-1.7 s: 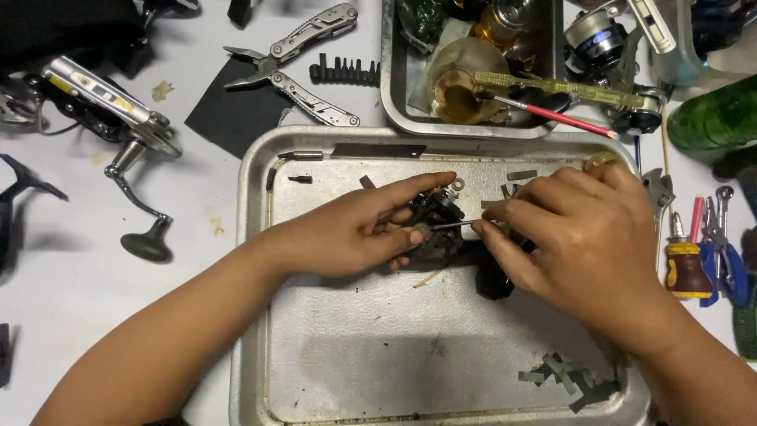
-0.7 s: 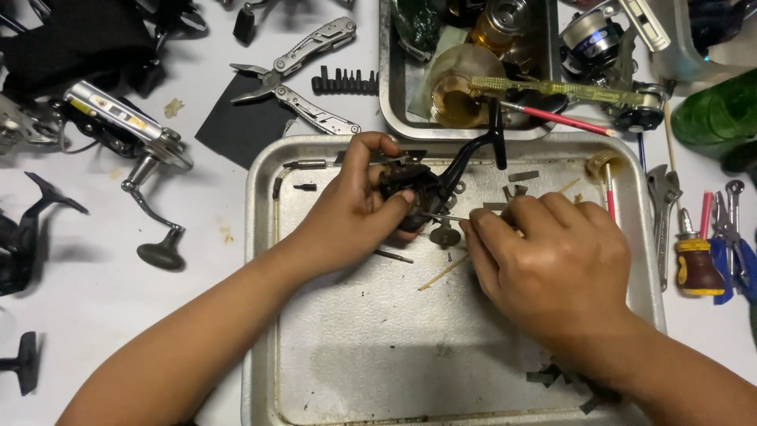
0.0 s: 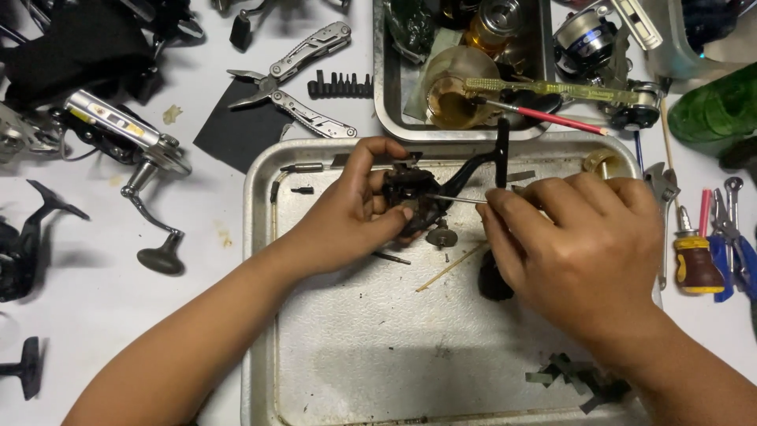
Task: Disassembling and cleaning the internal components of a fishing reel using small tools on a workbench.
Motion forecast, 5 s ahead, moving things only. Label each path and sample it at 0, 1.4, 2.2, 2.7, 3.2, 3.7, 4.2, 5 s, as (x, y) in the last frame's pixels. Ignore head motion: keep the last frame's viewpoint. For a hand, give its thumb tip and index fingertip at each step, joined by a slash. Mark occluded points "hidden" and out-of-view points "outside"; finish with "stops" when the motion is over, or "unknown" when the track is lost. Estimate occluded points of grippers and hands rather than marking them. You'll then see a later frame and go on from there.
black fishing reel body: (416, 196) (423, 204) (426, 190) (408, 169) (428, 219) (433, 223) (436, 237) (423, 237)
small red-handled screwdriver: (478, 201) (463, 232) (474, 222) (489, 210) (488, 205) (489, 206) hidden hidden
left hand: (410, 213)/(405, 160) (416, 216)/(417, 170) (418, 205)/(415, 150) (389, 179)/(391, 115) (407, 212)/(444, 155) (409, 212)/(446, 168) (418, 224)/(459, 183) (416, 203)/(454, 185)
right hand: (486, 189)/(503, 206) (470, 218)/(490, 249) (481, 209)/(495, 221) (499, 212)/(511, 211) (499, 208)/(497, 203) (497, 207)/(497, 210) (479, 225)/(480, 227) (461, 233)/(463, 236)

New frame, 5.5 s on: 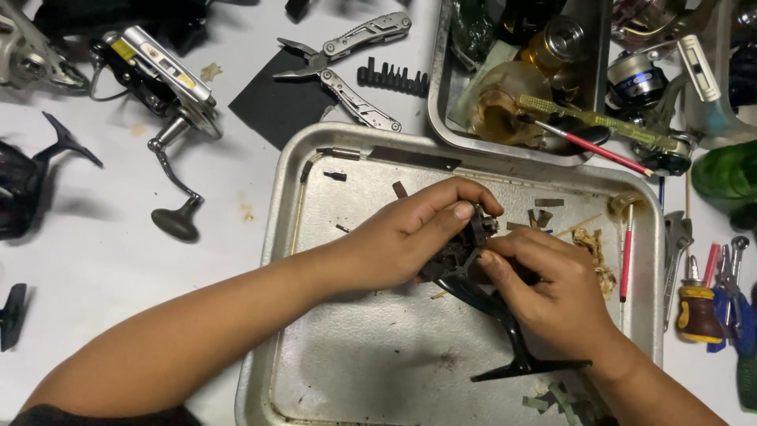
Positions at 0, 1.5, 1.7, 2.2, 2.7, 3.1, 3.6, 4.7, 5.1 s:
black fishing reel body: (461, 251) (465, 245) (466, 246) (465, 247) (462, 213) (461, 192) (449, 167) (472, 200) (467, 213)
small red-handled screwdriver: hidden hidden hidden hidden (507, 220) (545, 197) (561, 244) hidden hidden
long wooden skewer: (440, 295) (440, 295) (440, 295) (440, 295) (440, 295) (440, 295) (440, 295) (700, 246) (753, 142)
left hand: (469, 211)/(498, 209) (466, 208)/(507, 193) (481, 308)/(518, 204) (482, 310)/(516, 206) (471, 224)/(481, 172) (443, 173)/(445, 151) (427, 153)/(419, 125) (463, 216)/(471, 151) (464, 246)/(489, 168)
right hand: (482, 257)/(481, 254) (496, 250)/(496, 252) (498, 253)/(498, 253) (493, 255)/(494, 259) (516, 231)/(518, 227) (557, 204)/(548, 206) (578, 257)/(573, 252) (587, 279)/(575, 268) (612, 222)/(598, 208)

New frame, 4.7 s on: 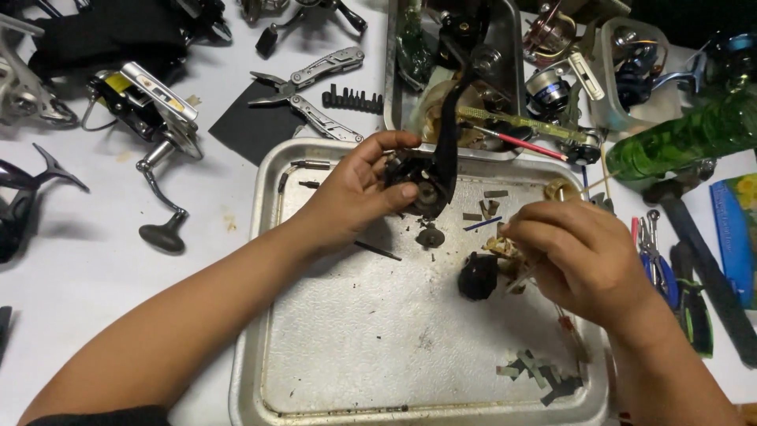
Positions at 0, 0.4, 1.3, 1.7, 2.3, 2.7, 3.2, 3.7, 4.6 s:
black fishing reel body: (423, 182) (422, 195) (427, 209) (429, 219) (436, 229) (433, 229) (420, 195) (414, 185) (420, 188)
long wooden skewer: (584, 189) (613, 116) (515, 87) (513, 81) (459, 118) (450, 108) (413, 91) (374, 73) (382, 90)
left hand: (417, 193)/(419, 145) (422, 222)/(434, 157) (432, 252)/(442, 187) (433, 250)/(447, 188) (432, 258)/(451, 204) (435, 263)/(450, 214) (433, 224)/(438, 176) (427, 208)/(421, 164) (425, 211)/(423, 157)
right hand: (520, 235)/(509, 227) (537, 194)/(524, 183) (464, 174)/(452, 175) (468, 178)/(454, 179) (451, 200)/(453, 187) (456, 191)/(452, 175) (517, 207)/(507, 183) (476, 229)/(458, 203) (482, 209)/(457, 192)

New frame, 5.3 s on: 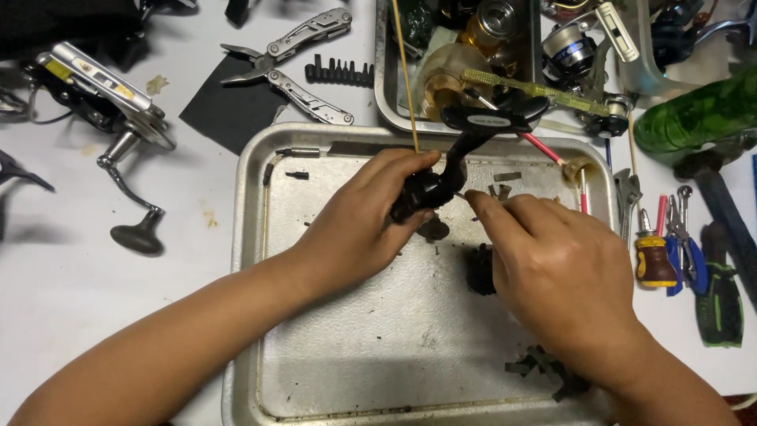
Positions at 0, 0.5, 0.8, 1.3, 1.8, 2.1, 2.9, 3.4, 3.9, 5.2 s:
black fishing reel body: (431, 189) (430, 189) (419, 178) (418, 180) (422, 182) (425, 185) (419, 182) (423, 186) (422, 183) (415, 165)
small red-handled screwdriver: (464, 198) (465, 197) (470, 192) (453, 191) (459, 197) (462, 203) (455, 196) (461, 198) (470, 202) (525, 201)
long wooden skewer: (406, 71) (412, 65) (383, 58) (378, 70) (397, 73) (403, 75) (411, 70) (394, 76) (400, 75) hidden
left hand: (433, 218)/(437, 155) (430, 219)/(438, 153) (431, 203)/(426, 161) (424, 205)/(421, 140) (431, 211)/(430, 148) (434, 216)/(434, 149) (425, 210)/(431, 145) (431, 226)/(432, 160) (434, 226)/(426, 153) (425, 211)/(407, 135)
right hand: (517, 223)/(476, 199) (518, 232)/(477, 198) (506, 223)/(477, 189) (492, 231)/(461, 191) (497, 231)/(467, 197) (500, 241)/(471, 204) (494, 228)/(462, 198) (494, 218)/(471, 201) (468, 227)/(475, 206) (532, 248)/(526, 195)

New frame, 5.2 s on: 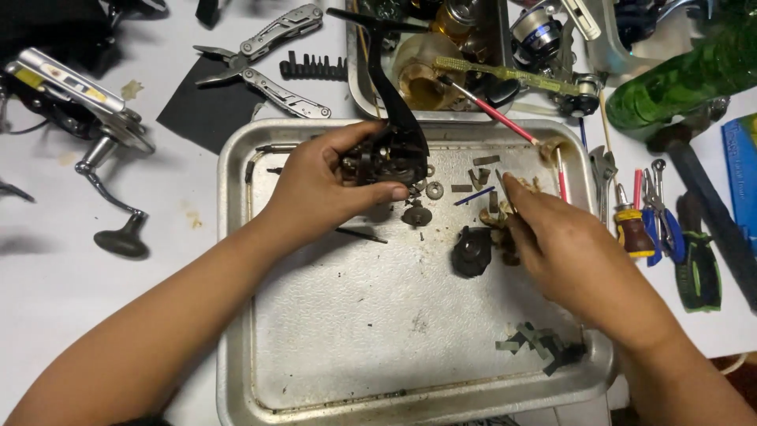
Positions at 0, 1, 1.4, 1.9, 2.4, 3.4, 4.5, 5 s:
black fishing reel body: (390, 154) (458, 160) (498, 173) (492, 173) (490, 167) (437, 89) (402, 32) (399, 53)
small red-handled screwdriver: (503, 183) (510, 253) stops
long wooden skewer: hidden (324, 65) (330, 51) (333, 92) (328, 178) (314, 225) stops
red-handled paintbrush: (493, 114) (493, 114) (493, 114) (493, 114) (493, 114) (493, 114) (493, 64) (482, 67)
left hand: (402, 197)/(381, 125) (362, 146)/(384, 111) (366, 137)/(372, 118) (327, 215)/(326, 149) (314, 301)/(304, 258) (436, 27)/(466, 42) outside (392, 7)/outside
right hand: (510, 227)/(501, 177) (487, 107)/(486, 116) (519, 118)/(519, 132) (508, 115)/(512, 135) (505, 112)/(507, 128) (500, 24)/outside (479, 80)/(479, 61) (463, 79)/(463, 74)

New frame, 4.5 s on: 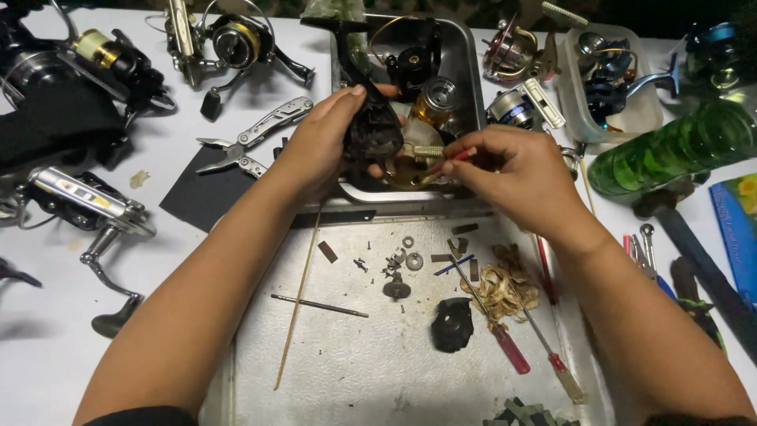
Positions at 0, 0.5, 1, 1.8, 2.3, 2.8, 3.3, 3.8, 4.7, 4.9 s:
black fishing reel body: (374, 130) (375, 143) (381, 138) (391, 141) stops
red-handled paintbrush: (457, 159) (449, 160) (473, 159) (453, 169) (453, 173) (451, 174) (448, 170) (443, 169) (454, 163) (455, 165)
left hand: (364, 90)/(396, 94) (365, 109)/(383, 90) (381, 139)/(390, 99) (392, 150)/(378, 106) (392, 152)/(380, 107) (391, 145)/(408, 124) (390, 149)/(390, 106) (391, 158)/(378, 107) (394, 160)/(387, 108) (391, 163)/(387, 109)
right hand: (446, 171)/(444, 155) (432, 169)/(433, 163) (452, 160)/(451, 159) (428, 168)/(429, 164) (422, 170)/(425, 165) (424, 165)/(426, 158) (425, 170)/(424, 162) (422, 173)/(422, 167) (432, 161)/(431, 154) (427, 168)/(426, 161)

